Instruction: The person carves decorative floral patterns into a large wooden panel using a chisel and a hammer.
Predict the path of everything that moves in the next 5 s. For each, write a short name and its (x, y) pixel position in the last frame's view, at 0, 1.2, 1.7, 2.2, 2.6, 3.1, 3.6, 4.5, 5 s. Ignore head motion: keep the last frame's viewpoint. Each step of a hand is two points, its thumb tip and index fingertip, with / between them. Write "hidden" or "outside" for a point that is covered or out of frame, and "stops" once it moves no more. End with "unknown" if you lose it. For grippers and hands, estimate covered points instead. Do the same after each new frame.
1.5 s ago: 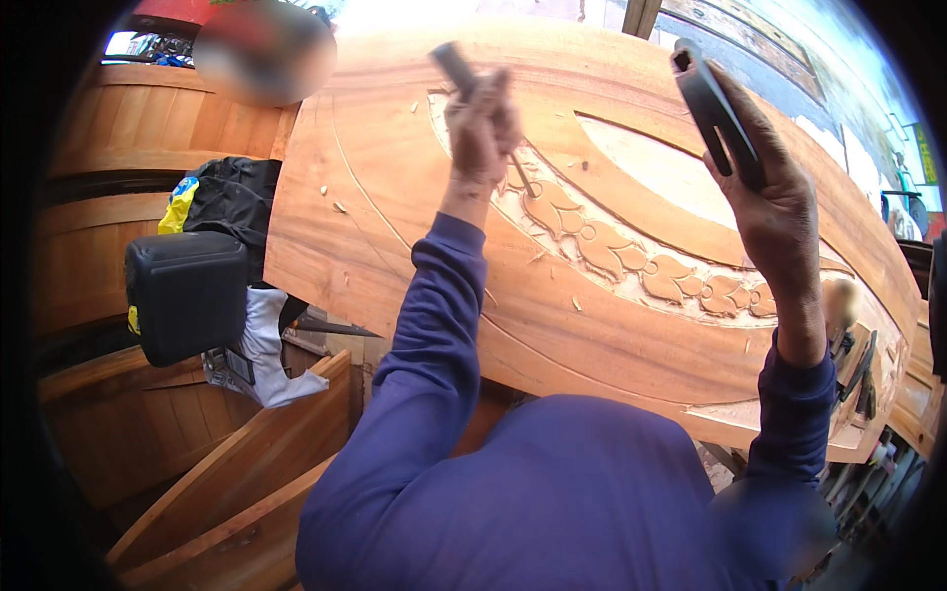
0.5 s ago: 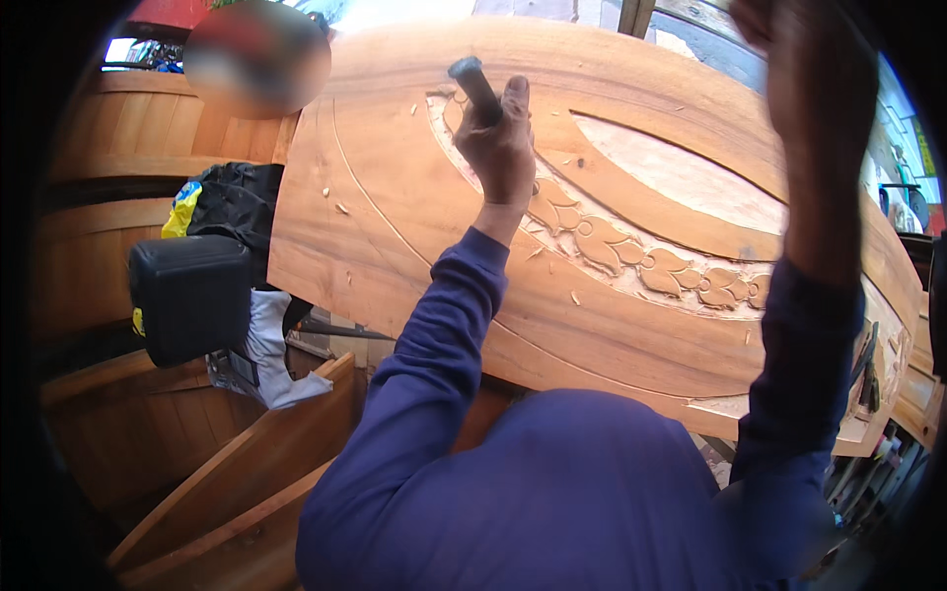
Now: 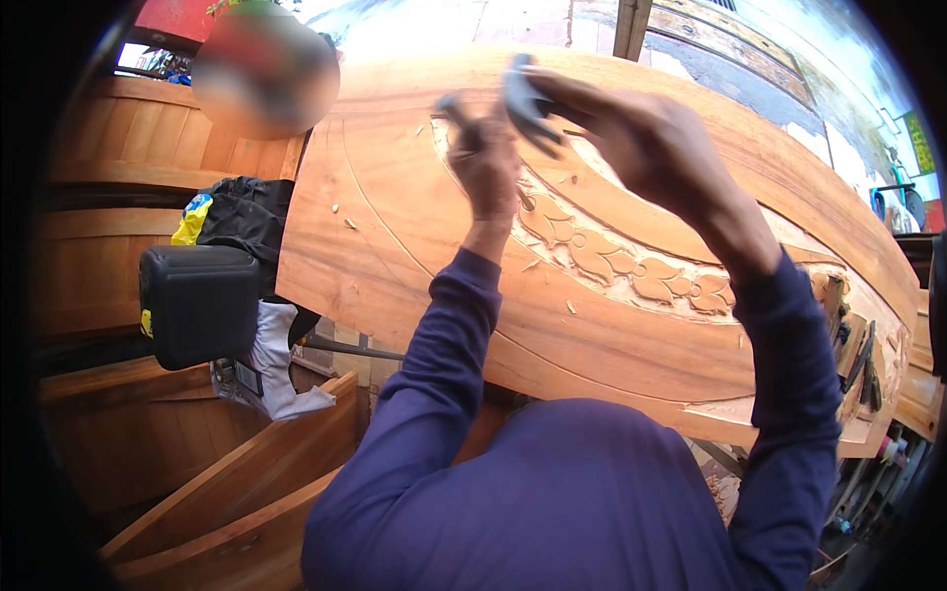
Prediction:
claw hammer: (536, 106) (736, 360) (738, 377) (739, 375) (738, 355) (734, 350) (744, 378) (748, 389) (748, 389)
narrow black-handled chisel with blue band: (473, 137) (417, 255) (417, 262) (416, 262) (419, 255) (413, 259) (605, 265) (807, 328) (807, 328)
flat chisel with worn wooden handle: hidden (827, 327) (827, 327) (827, 327) (827, 327) (827, 327) (827, 327) (823, 322) (717, 334)
left hand: (480, 112)/(490, 143) (444, 246)/(418, 228) (438, 261)/(414, 236) (437, 261)/(412, 235) (441, 246)/(418, 227) (436, 246)/(414, 231) (606, 284)/(606, 263) (746, 372)/(768, 331) (680, 376)/(686, 300)
right hand: (597, 129)/(554, 79) (757, 381)/(786, 354) (759, 386)/(782, 359) (757, 385)/(778, 359) (767, 379)/(786, 352) (759, 379)/(785, 357) (733, 408)/(760, 394) (822, 355)/(826, 354) (725, 371)/(725, 367)

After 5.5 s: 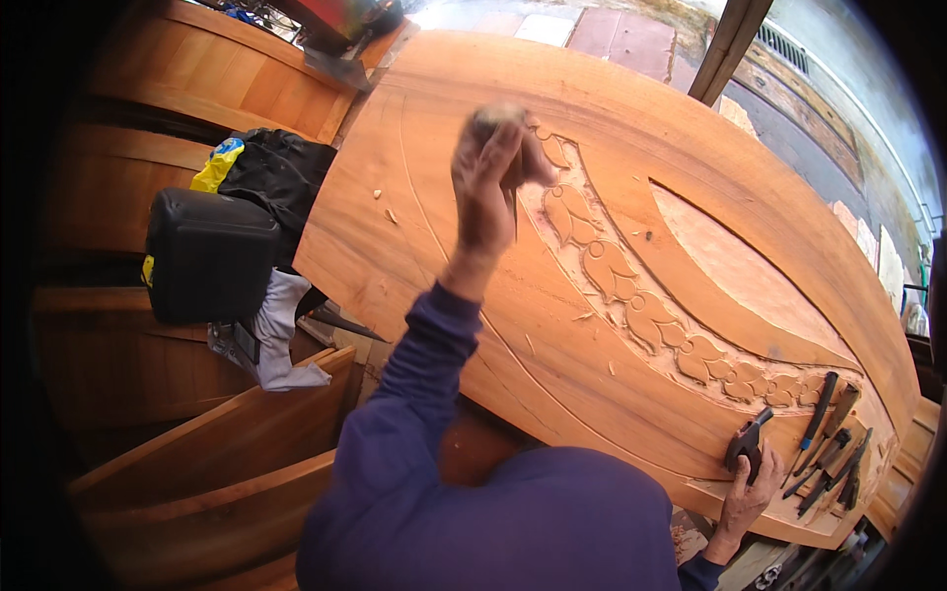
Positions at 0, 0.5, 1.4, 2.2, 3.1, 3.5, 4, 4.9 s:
claw hammer: (747, 443) (752, 451) (753, 452) (853, 339) (716, 161) (757, 182) (782, 173) (579, 119)
flat chisel with worn wooden handle: (506, 160) (551, 117) (550, 123) (548, 129) (497, 131) (532, 122) (518, 126) (540, 124)
left hand: (504, 127)/(520, 115) (563, 59)/(581, 70) (574, 72)/(577, 76) (590, 118)/(574, 131) (512, 92)/(497, 120) (572, 100)/(547, 122) (539, 86)/(527, 107) (544, 103)/(540, 118)
right hand: (749, 458)/(769, 440) (751, 466)/(767, 447) (752, 465)/(767, 448) (839, 354)/(846, 326) (713, 189)/(706, 126) (748, 215)/(756, 153) (749, 218)/(761, 167) (635, 149)/(588, 106)

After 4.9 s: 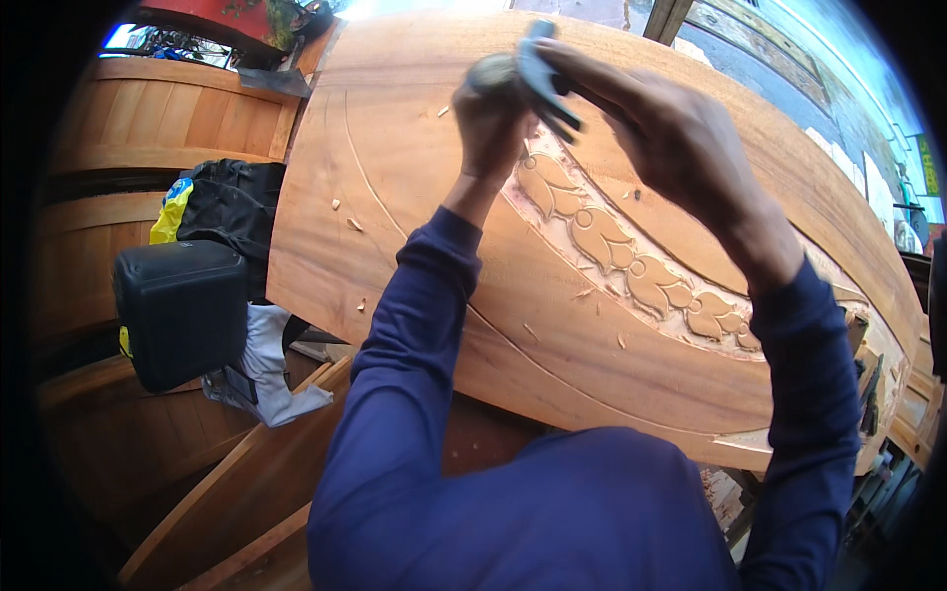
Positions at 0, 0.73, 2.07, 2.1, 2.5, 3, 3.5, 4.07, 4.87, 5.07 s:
claw hammer: (547, 80) (731, 245) (659, 17) outside (410, 39) (634, 48) (576, 49) (522, 55) (477, 56) (466, 57)
flat chisel with worn wooden handle: (500, 92) (438, 122) (450, 123) (450, 120) (463, 89) (456, 101) (464, 99) (462, 78) (485, 98) (498, 94)
left hand: (500, 68)/(498, 85) (416, 86)/(421, 103) (441, 82)/(454, 109) (446, 79)/(461, 107) (489, 69)/(480, 74) (467, 56)/(467, 83) (481, 61)/(480, 84) (483, 53)/(474, 62) (516, 64)/(497, 83) (528, 74)/(523, 81)
right hand: (616, 105)/(556, 63) (706, 268)/(712, 256) (627, 86)/outside (617, 38)/outside (493, 49)/(417, 43) (637, 83)/(630, 5) unknown

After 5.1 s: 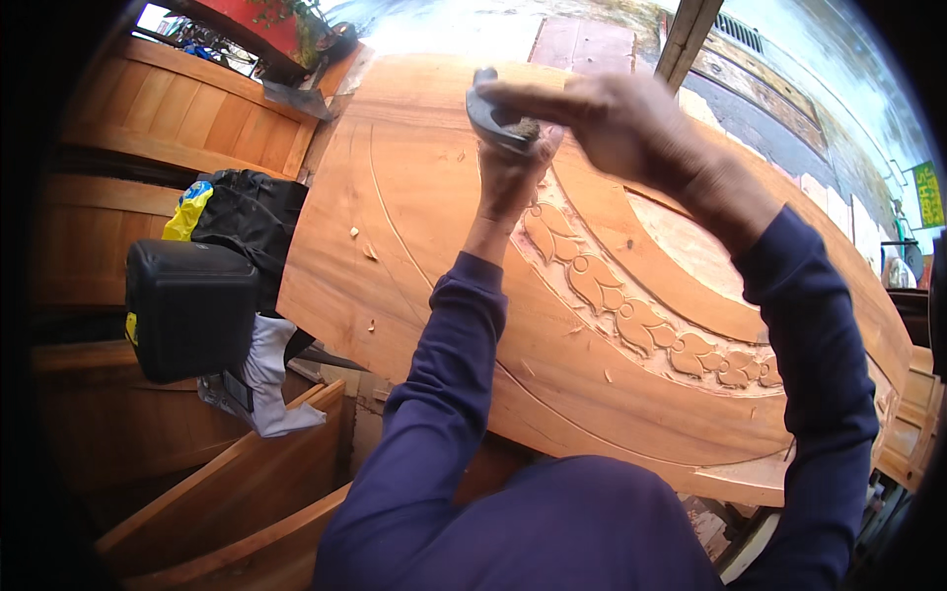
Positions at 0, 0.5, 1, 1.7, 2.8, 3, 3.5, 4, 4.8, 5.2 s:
claw hammer: (503, 112) (695, 218) (746, 305) (747, 304) (515, 99) (512, 72) (699, 134) (705, 120) (715, 97) (677, 82)
flat chisel with worn wooden handle: (524, 145) (478, 219) (495, 130) (509, 119) (514, 141) (511, 133) (543, 132) (525, 127) (524, 129) (517, 138)
left hand: (552, 130)/(546, 135) (492, 187)/(491, 206) (529, 112)/(507, 99) (548, 83)/(531, 104) (554, 100)/(540, 112) (547, 118)/(541, 114) (594, 119)/(566, 138) (564, 109)/(550, 125) (570, 116)/(549, 133) (563, 118)/(533, 145)
right hand: (564, 103)/(496, 94) (677, 245)/(697, 186) (715, 326)/(719, 320) (717, 324)/(724, 315) (595, 98)/(548, 60) (573, 97)/(515, 57) (696, 161)/(700, 105) (619, 89)/(580, 48) (712, 130)/(719, 75) unknown

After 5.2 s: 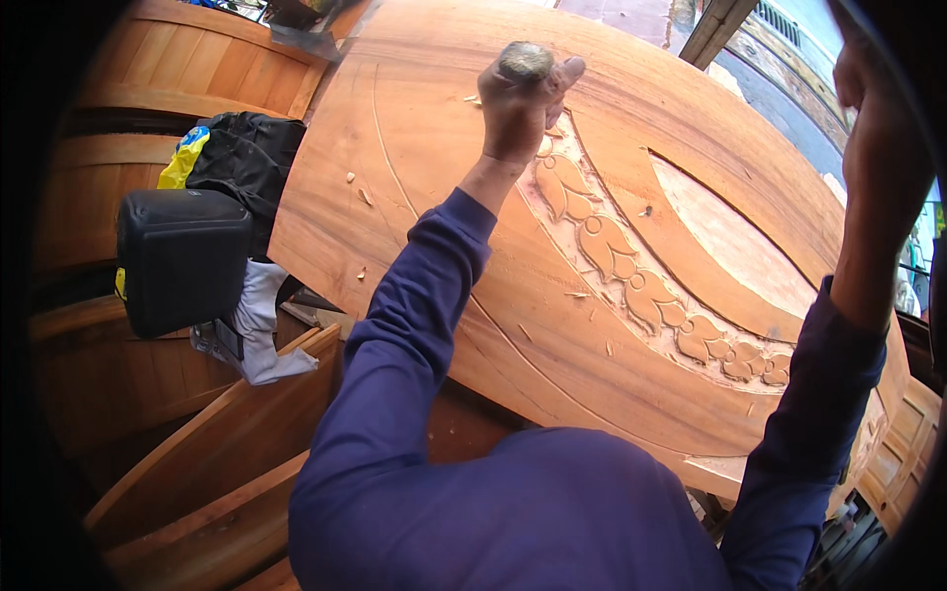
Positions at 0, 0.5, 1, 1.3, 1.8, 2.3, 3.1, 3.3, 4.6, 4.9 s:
claw hammer: (716, 42) (651, 11) (722, 86) (833, 56) (557, 17) (733, 376) (727, 399) stops
flat chisel with worn wooden handle: (525, 81) (529, 84) (519, 77) (530, 72) (532, 79) (365, 216) (374, 257) (371, 257) (393, 249) (420, 269)
left hand: (580, 64)/(543, 91) (580, 75)/(555, 87) (566, 45)/(540, 62) (570, 51)/(546, 78) (576, 62)/(563, 83) (390, 195)/(367, 189) (404, 227)/(364, 208) (403, 229)/(361, 208) (434, 217)/(404, 208) (484, 239)/(436, 210)

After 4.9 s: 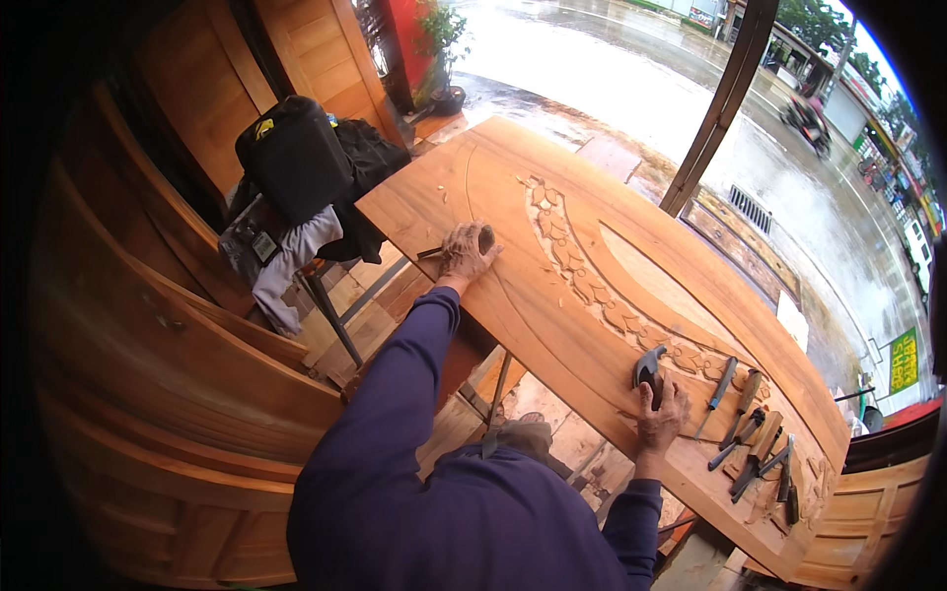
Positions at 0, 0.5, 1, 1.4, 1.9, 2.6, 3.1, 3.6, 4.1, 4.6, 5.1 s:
claw hammer: (650, 375) (650, 375) (654, 378) (652, 377) (646, 378) (642, 379) (645, 381) (649, 403) (646, 402) (648, 385) (657, 398)
flat chisel with worn wooden handle: (460, 245) (462, 246) (465, 248) (465, 249) (465, 247) (459, 250) (468, 240) (468, 240) (468, 240) (542, 225) (726, 378)
left hand: (500, 249)/(482, 223) (498, 247)/(484, 222) (499, 252)/(485, 225) (495, 253)/(482, 225) (489, 250)/(479, 231) (479, 253)/(472, 225) (563, 266)/(555, 230) (657, 364)/(673, 340) (535, 281)/(547, 260) (552, 240)/(551, 226) (739, 377)/(737, 339)
right hand: (647, 387)/(670, 373) (646, 389)/(672, 376) (650, 393)/(675, 381) (658, 393)/(687, 382) (642, 395)/(671, 380) (642, 398)/(668, 379) (645, 398)/(670, 381) (649, 405)/(670, 392) (649, 411)/(669, 402) (653, 396)/(678, 391) (714, 461)/(728, 465)

